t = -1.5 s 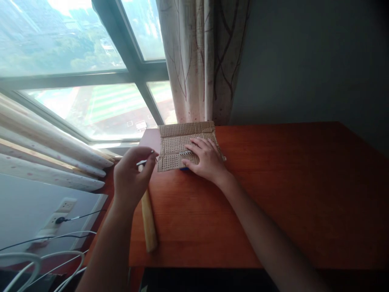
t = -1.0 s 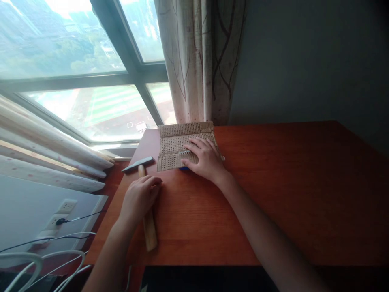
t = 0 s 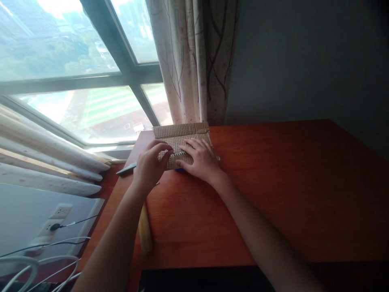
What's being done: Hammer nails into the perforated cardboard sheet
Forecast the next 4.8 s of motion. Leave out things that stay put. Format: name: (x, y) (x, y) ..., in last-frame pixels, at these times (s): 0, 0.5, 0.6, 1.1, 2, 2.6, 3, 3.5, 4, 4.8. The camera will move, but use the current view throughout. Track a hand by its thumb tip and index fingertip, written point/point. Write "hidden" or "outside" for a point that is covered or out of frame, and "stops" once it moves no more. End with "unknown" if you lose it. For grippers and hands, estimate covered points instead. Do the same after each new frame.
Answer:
steel nail: (173, 152) (153, 158) (158, 170) (157, 187) (158, 189) (158, 189) (158, 189) (158, 189) (158, 189) hidden
steel nail: hidden hidden hidden hidden (174, 152) (159, 187) (154, 186) (155, 187) (156, 188) hidden
steel nail: hidden hidden hidden hidden hidden hidden hidden hidden (177, 152) (155, 189)
left hand: (172, 151)/(173, 152) (155, 161)/(153, 158) (156, 175)/(155, 171) (155, 185)/(153, 182) (171, 148)/(172, 148) (159, 189)/(159, 187) (157, 186)/(156, 183) (164, 164)/(166, 159) (173, 149)/(175, 149) (155, 191)/(155, 190)

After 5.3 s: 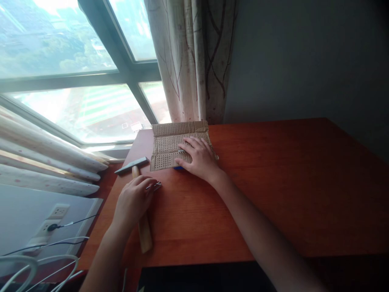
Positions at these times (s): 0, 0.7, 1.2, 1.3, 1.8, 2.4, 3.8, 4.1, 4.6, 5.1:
steel nail: hidden hidden (178, 149) (177, 148) (149, 173) (156, 186) (156, 186) hidden hidden hidden
steel nail: hidden hidden hidden hidden hidden hidden (155, 155) (156, 184) stops
left hand: (156, 185)/(157, 184) (169, 160)/(171, 156) (176, 148)/(178, 148) (174, 146)/(175, 145) (146, 171)/(146, 165) (158, 185)/(160, 180) (153, 154)/(151, 151) (155, 185)/(154, 182) (158, 185)/(156, 187) (152, 184)/(152, 183)

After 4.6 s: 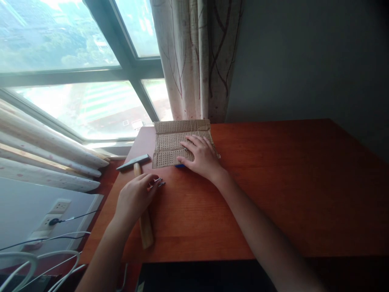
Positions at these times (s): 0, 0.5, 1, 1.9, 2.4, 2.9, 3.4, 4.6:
steel nail: hidden hidden hidden (158, 152) (159, 181) (157, 183) hidden hidden
left hand: (160, 182)/(158, 184) (154, 181)/(153, 180) (173, 157)/(175, 154) (154, 147)/(153, 146) (160, 184)/(158, 184) (151, 178)/(151, 177) (173, 156)/(174, 151) (157, 182)/(155, 180)

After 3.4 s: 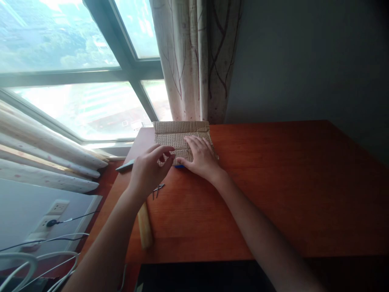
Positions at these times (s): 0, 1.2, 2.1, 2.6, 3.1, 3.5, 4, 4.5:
perforated cardboard sheet: (182, 144) (182, 144) (183, 144) (169, 136) stops
blue bowl: (179, 167) (179, 167) (179, 167) (167, 156) stops
left hand: (172, 157)/(174, 152) (156, 183)/(155, 181) (137, 174)/(136, 173) (140, 177)/(140, 174) (139, 177)/(139, 175) (212, 177)/(215, 177) (223, 165)/(225, 171) (222, 166)/(226, 171)

